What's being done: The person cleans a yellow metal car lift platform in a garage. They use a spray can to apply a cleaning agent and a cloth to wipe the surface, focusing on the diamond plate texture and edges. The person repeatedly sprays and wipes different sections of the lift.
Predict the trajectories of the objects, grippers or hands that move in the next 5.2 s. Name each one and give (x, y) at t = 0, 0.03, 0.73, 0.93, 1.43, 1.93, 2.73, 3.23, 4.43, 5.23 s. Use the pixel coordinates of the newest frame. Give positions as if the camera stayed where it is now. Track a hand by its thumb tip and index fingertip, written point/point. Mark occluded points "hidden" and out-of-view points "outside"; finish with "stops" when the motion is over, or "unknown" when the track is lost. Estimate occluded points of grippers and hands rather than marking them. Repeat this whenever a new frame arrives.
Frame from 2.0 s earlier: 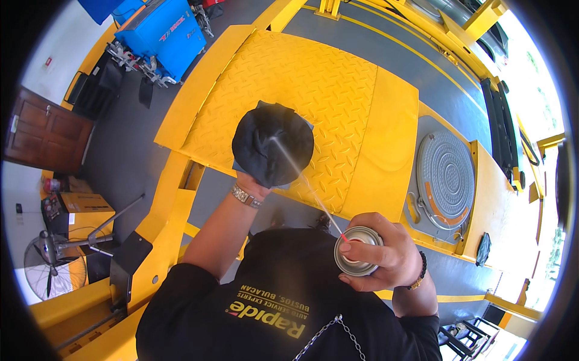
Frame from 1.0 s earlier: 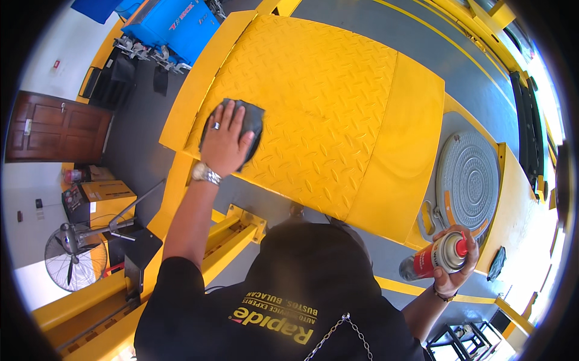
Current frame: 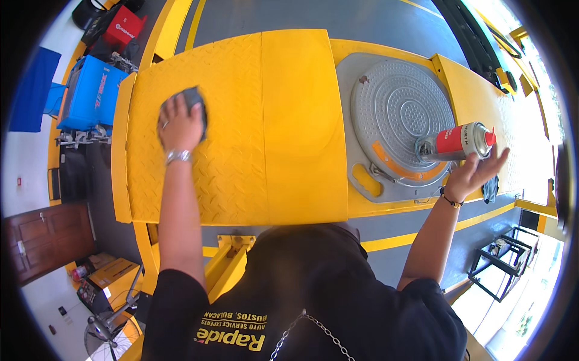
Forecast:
dark gray cloth pad: (185, 117) (224, 108) (333, 180) (306, 92) (313, 66) (233, 50) (180, 69) (183, 164) (148, 69) (138, 192)
left hand: (212, 112)/(195, 98) (240, 111)/(226, 93) (341, 198)/(355, 169) (315, 106)/(318, 77) (325, 69)/(320, 46) (236, 38)/(230, 33) (183, 63)/(176, 55) (186, 164)/(180, 154) (146, 64)/(140, 64) (146, 190)/(133, 175)
right hand: (484, 158)/(509, 159) (492, 171)/(514, 170) (477, 237)/(485, 232) (469, 243)/(477, 237) (443, 235)/(446, 224) (441, 239)/(444, 227) (404, 257)/(404, 252) (391, 226)/(388, 228) (381, 247)/(379, 250) (350, 248)/(349, 250)

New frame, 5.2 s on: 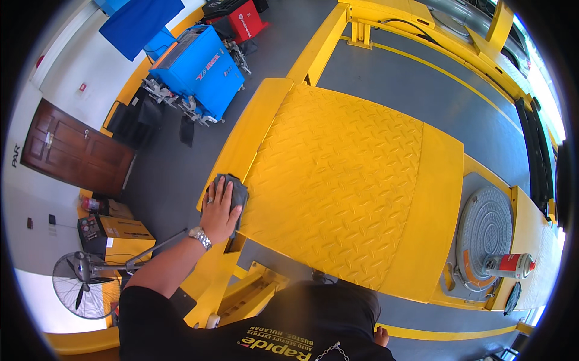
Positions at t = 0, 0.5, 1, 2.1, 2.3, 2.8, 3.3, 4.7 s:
dark gray cloth pad: (228, 200) (286, 90) (230, 192) (272, 112) (261, 133) (222, 199) (416, 280) (441, 295)
left hand: (240, 205)/(230, 180) (295, 87)/(285, 76) (234, 191)/(225, 173) (280, 105)/(277, 89) (268, 125)/(264, 107) (224, 193)/(213, 182) (415, 293)/(426, 278) (438, 306)/(452, 300)
right hand: (382, 327)/(379, 329) (417, 315)/(410, 318) (394, 317)/(388, 320) (418, 329)/(416, 329) (434, 320)/(433, 319) (511, 301)/(514, 302) (510, 287)/(518, 282) (509, 287)/(517, 282)

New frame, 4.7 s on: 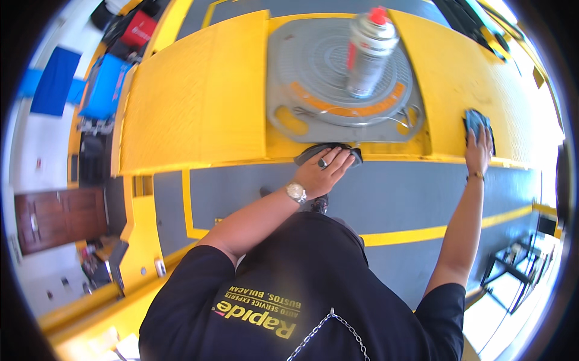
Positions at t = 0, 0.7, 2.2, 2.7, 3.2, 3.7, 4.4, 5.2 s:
dark gray cloth pad: (329, 155) (250, 161) (248, 150) (172, 143) (168, 137) (166, 139) (151, 145) (151, 145)
blue-gray and black cloth pad: (479, 130) (481, 123) (486, 127) (434, 149) (248, 150) (245, 144) (189, 158) (253, 25)
left hand: (339, 171)/(352, 157) (275, 162)/(249, 154) (264, 155)/(247, 138) (172, 141)/(166, 129) (167, 135)/(163, 124) (166, 137)/(162, 126) (192, 160)/(188, 143) (265, 24)/(259, 15)
right hand: (471, 131)/(482, 123) (478, 124)/(487, 118) (487, 120)/(487, 111) (437, 156)/(443, 149) (261, 161)/(254, 138) (252, 161)/(248, 136) (207, 181)/(202, 163) (445, 134)/(445, 126)

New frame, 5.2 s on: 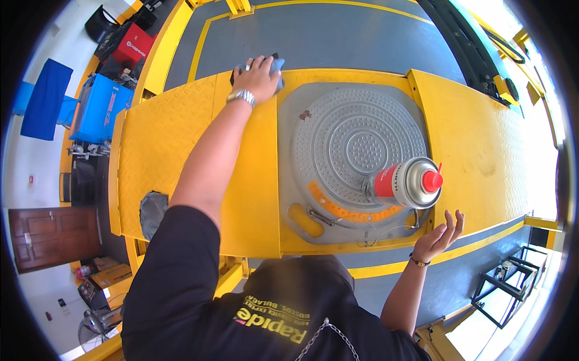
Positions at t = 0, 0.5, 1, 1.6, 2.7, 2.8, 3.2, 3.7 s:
blue-gray and black cloth pad: (262, 74) (258, 214) (253, 77) (275, 220) (176, 248) (140, 249) (129, 202) (140, 103)
left hand: (276, 76)/(269, 61) (269, 217)/(258, 189) (257, 78)/(243, 65) (290, 234)/(280, 204) (173, 249)/(169, 238) (135, 250)/(131, 241) (129, 197)/(121, 189) (138, 98)/(136, 95)
right hand: (447, 225)/(449, 212) (448, 231)/(446, 218) (452, 223)/(448, 214) (458, 220)/(456, 207) (267, 225)/(267, 214) (221, 224)/(220, 218) (171, 224)/(166, 213) (187, 227)/(188, 218)

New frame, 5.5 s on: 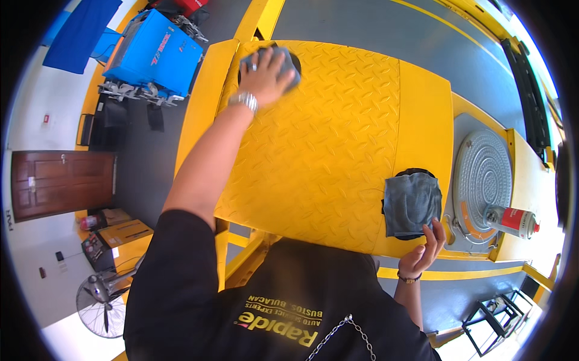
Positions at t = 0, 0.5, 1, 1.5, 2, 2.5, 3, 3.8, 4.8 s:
dark gray cloth pad: (412, 204) (411, 202) (411, 203) (415, 202) (410, 197) (446, 221) (469, 260) (462, 256) (451, 205)
blue-gray and black cloth pad: (271, 69) (273, 74) (292, 166) (352, 188) (365, 64) (355, 212) (397, 207) (277, 79) (243, 198)
left hand: (291, 75)/(279, 54) (280, 87)/(288, 67) (291, 182)/(314, 163) (356, 205)/(373, 182) (374, 71)/(373, 50) (351, 228)/(373, 214) (389, 217)/(410, 206) (294, 85)/(283, 66) (251, 199)/(229, 197)
right hand: (422, 246)/(424, 224) (418, 251)/(421, 232) (416, 244)/(420, 230) (409, 237)/(416, 225) (403, 216)/(409, 210) (438, 247)/(441, 239) (458, 274)/(472, 273) (452, 261)/(475, 270) (457, 219)/(470, 206)

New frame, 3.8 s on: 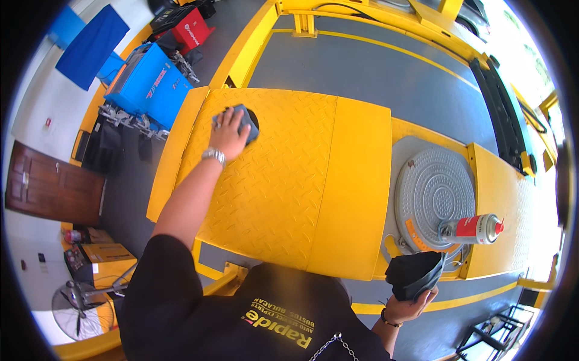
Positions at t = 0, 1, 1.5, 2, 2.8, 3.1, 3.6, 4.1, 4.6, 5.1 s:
dark gray cloth pad: (415, 274) (400, 228) (364, 281) (329, 301) (284, 273) (247, 297) (218, 310) (295, 335) (440, 299) (472, 267)
blue-gray and black cloth pad: (238, 125) (204, 222) (172, 258) (172, 268) (152, 283) (226, 303) (222, 339) (254, 319) (349, 321) (383, 309)
left hand: (250, 129)/(244, 113) (210, 224)/(193, 222) (189, 252)/(167, 248) (186, 271)/(169, 262) (166, 280)/(165, 279) (214, 298)/(215, 290) (213, 341)/(214, 334) (241, 320)/(247, 308) (334, 318)/(351, 310) (377, 301)/(390, 294)
right hand: (408, 282)/(432, 287) (409, 240)/(422, 225) (390, 287)/(385, 272) (352, 303)/(346, 291) (299, 266)/(289, 257) (245, 290)/(240, 282) (221, 314)/(215, 305) (314, 325)/(294, 321) (452, 296)/(449, 292) (463, 267)/(475, 256)

